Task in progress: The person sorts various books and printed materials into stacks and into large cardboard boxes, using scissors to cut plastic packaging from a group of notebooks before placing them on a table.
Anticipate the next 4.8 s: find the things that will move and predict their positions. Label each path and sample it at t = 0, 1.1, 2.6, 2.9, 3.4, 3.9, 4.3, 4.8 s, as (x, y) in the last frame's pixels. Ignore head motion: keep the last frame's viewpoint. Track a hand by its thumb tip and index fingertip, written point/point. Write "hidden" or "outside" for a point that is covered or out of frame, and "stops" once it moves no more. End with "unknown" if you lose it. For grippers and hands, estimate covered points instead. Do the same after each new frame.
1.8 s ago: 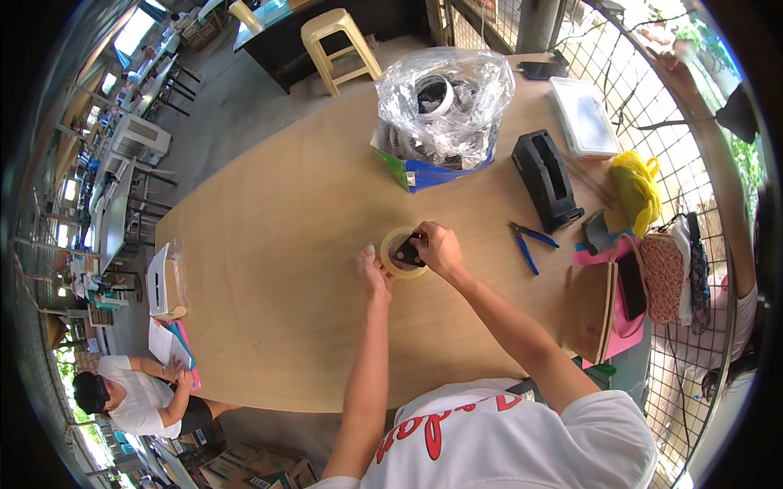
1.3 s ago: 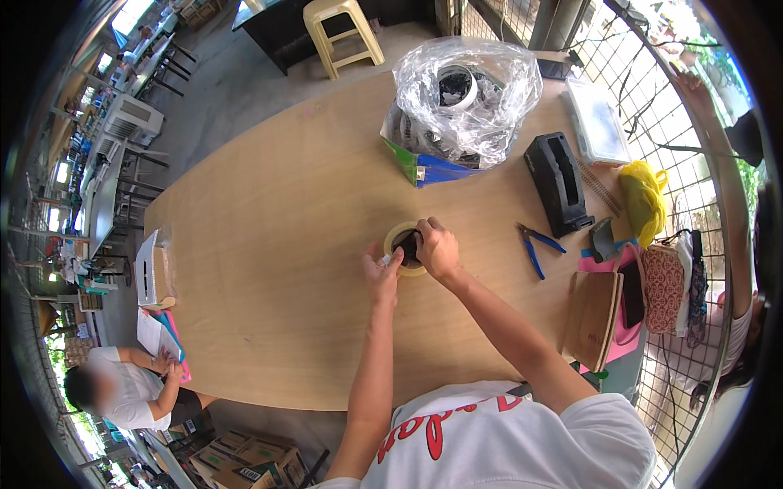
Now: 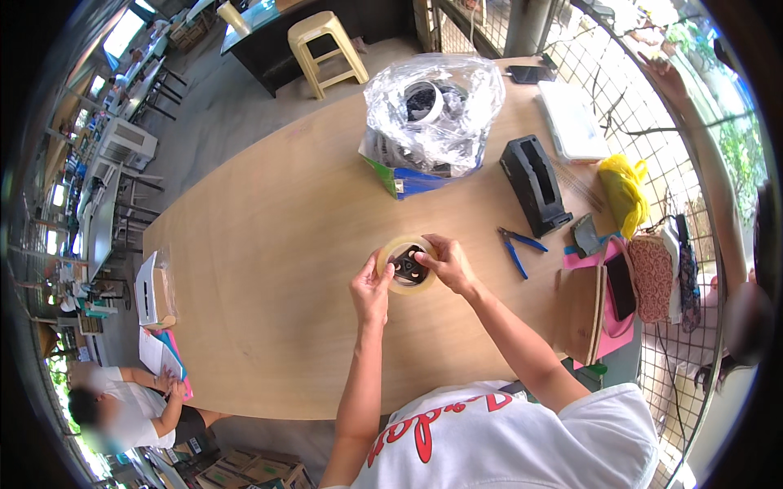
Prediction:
clear tape roll: (409, 264) (538, 276) (537, 164) (544, 171) (539, 171) (539, 171) hidden hidden
black tape dispenser core: (409, 265) (539, 276) (534, 164) (541, 175) (535, 174) (535, 174) hidden hidden
left hand: (394, 266)/(384, 249) (514, 288)/(496, 256) (564, 266)/(564, 263) (569, 268)/(568, 266) (564, 276)/(557, 268) (456, 206)/(426, 187) (431, 120)/(421, 113) (439, 112)/(432, 110)
right hand: (416, 257)/(417, 241) (555, 260)/(548, 242) (538, 155)/(537, 138) (547, 166)/(549, 150) (572, 228)/(569, 237) (558, 203)/(552, 204) (412, 79)/(411, 77) (447, 82)/(457, 56)

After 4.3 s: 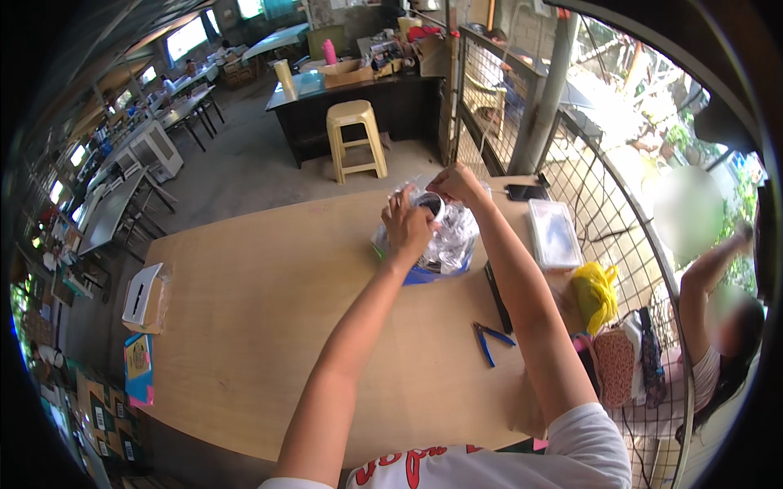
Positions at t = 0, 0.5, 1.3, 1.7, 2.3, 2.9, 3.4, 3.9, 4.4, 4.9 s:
clear plastic bag of scraps: (434, 224) (450, 218) (445, 216) (455, 199) stops
left hand: (437, 227)/(431, 220) (444, 221)/(440, 219) (403, 177)/(380, 159) (416, 253)/(376, 227) (208, 477)/(185, 474) unknown
right hand: (429, 190)/(429, 188) (456, 196)/(469, 175) (494, 180)/(493, 176) (521, 240)/(528, 222) (211, 460)/(195, 441) outside (111, 439)/(109, 439) (112, 427)/(113, 427) (104, 447)/(106, 452) outside

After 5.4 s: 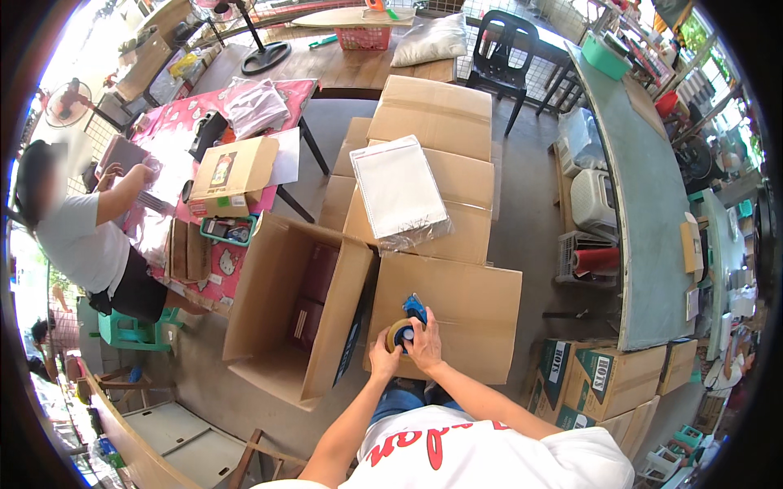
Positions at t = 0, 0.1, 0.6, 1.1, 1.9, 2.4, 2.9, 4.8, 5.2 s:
packing tape roll with blue cutter: (405, 333) (409, 325) (452, 179) (444, 176) (454, 190) hidden hidden hidden hidden
left hand: (402, 346)/(388, 327) (405, 341)/(392, 321) (457, 204)/(436, 177) (382, 225)/(377, 199) (405, 392)/(395, 372) outside outside outside outside
right hand: (408, 338)/(411, 320) (413, 330)/(418, 311) (460, 185)/(466, 166) (450, 178)/(455, 161) (446, 288)/(455, 271) (355, 461)/(339, 457) outside outside outside

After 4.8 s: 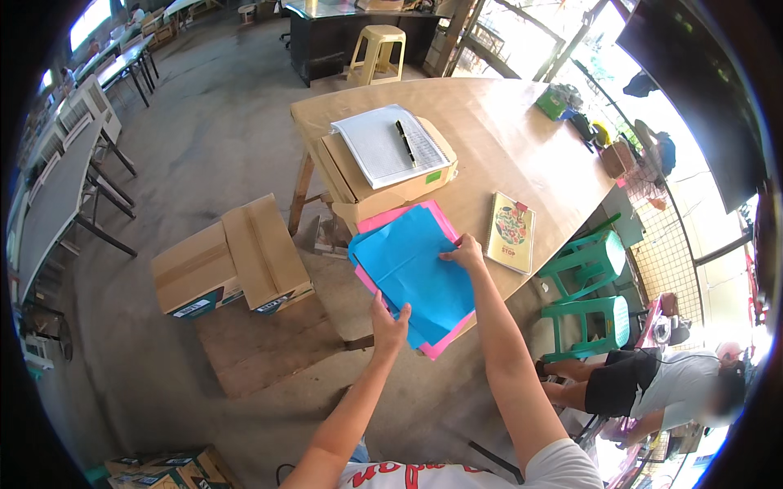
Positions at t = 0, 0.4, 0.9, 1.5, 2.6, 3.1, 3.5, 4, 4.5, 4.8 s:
stack of blue and pink sheets: (415, 276) (420, 278) (455, 270) (511, 287) (429, 281) (430, 291) (501, 254) (517, 250) (524, 269) (566, 283)
brown paper sheet: hidden hidden (400, 262) (400, 262) (386, 306) (401, 327) (425, 262) (425, 260) hidden hidden
blue-handled scissors: hidden hidden hidden (431, 290) (355, 355) (366, 345) (380, 299) (360, 313) (417, 287) (433, 275)
left hand: (407, 304)/(377, 290) (405, 294)/(382, 286) (409, 292)/(395, 283) (436, 289)/(415, 266) (353, 322)/(354, 324) (368, 304)/(368, 303) (379, 263)/(374, 268) (351, 268)/(356, 263) (410, 252)/(399, 238) (557, 243)/(528, 180)
right hand: (443, 257)/(458, 241) (456, 272)/(468, 255) (499, 262)/(501, 251) (542, 290)/(535, 268) (447, 274)/(467, 252) (448, 284)/(448, 274) (523, 246)/(532, 248) (537, 248)/(539, 241) (544, 282)/(545, 269) (584, 297)/(587, 286)

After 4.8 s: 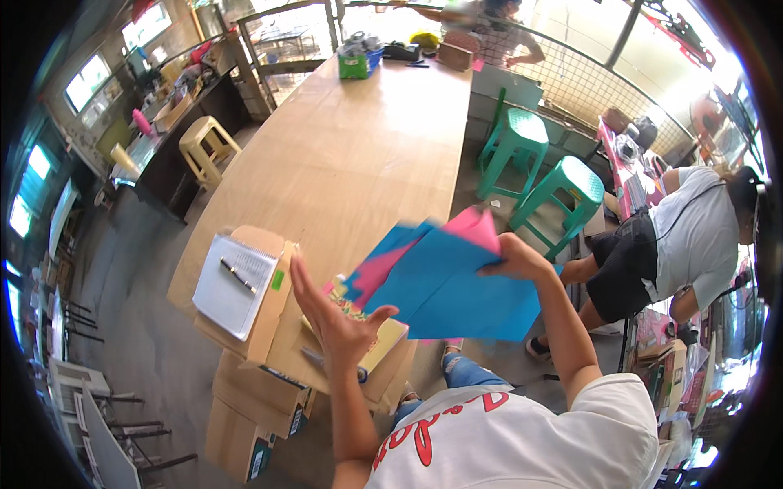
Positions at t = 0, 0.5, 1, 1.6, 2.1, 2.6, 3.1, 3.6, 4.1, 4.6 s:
stack of blue and pink sheets: (447, 281) (510, 227) (419, 127) (416, 97) (410, 80) (420, 85) (491, 60) (508, 73) (522, 84) (491, 90)
brown wooden board stand: (455, 55) (455, 55) (455, 55) (455, 55) (455, 55) (455, 55) (455, 55) (429, 57) (421, 66) (421, 66)
pile of pink sheets: hidden (470, 61) (470, 61) (470, 61) (470, 61) (470, 61) (470, 61) (470, 61) (470, 61) (453, 47)
left hand: (374, 294)/(291, 269) (472, 210)/(464, 202) (396, 123)/(383, 119) (401, 106)/(389, 104) (393, 88)/(379, 85) (399, 91)/(388, 87) (447, 58)/(443, 46) (438, 54)/(441, 53) (456, 63)/(447, 72) (458, 50)/(449, 54)
right hand: (480, 275)/(476, 259) (507, 212)/(500, 203) (429, 93)/(428, 74) (451, 95)/(446, 93) (433, 75)/(431, 74) (441, 82)/(439, 80) (506, 68)/(504, 67) (523, 79)/(524, 80) (535, 90)/(535, 89) (504, 90)/(502, 93)

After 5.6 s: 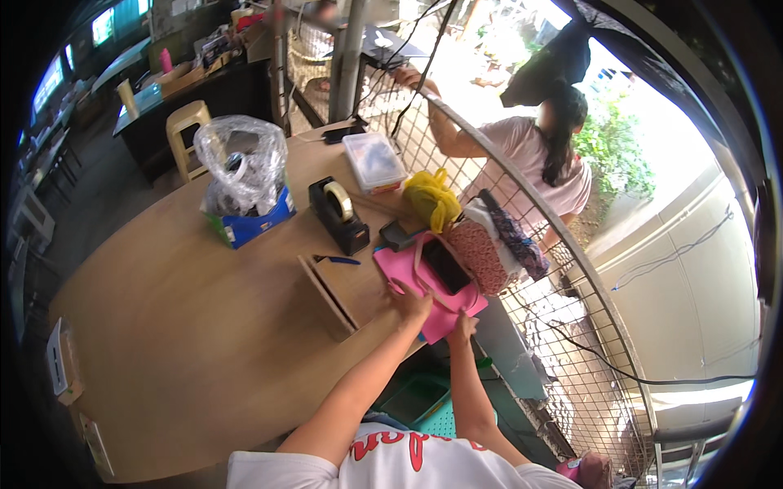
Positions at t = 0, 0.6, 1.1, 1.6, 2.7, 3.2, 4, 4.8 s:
brown wooden board stand: (328, 297) (402, 309) (378, 296) (378, 296) hidden hidden hidden hidden
pile of pink sheets: (428, 287) (446, 294) (446, 294) hidden hidden hidden hidden hidden
left hand: (430, 296)/(397, 279) (313, 365)/(308, 347) (279, 399)/(264, 379) outside unknown
right hand: (466, 305)/(479, 311) (415, 334)/(422, 319) (310, 376)/(299, 358) outside/(159, 488) unknown

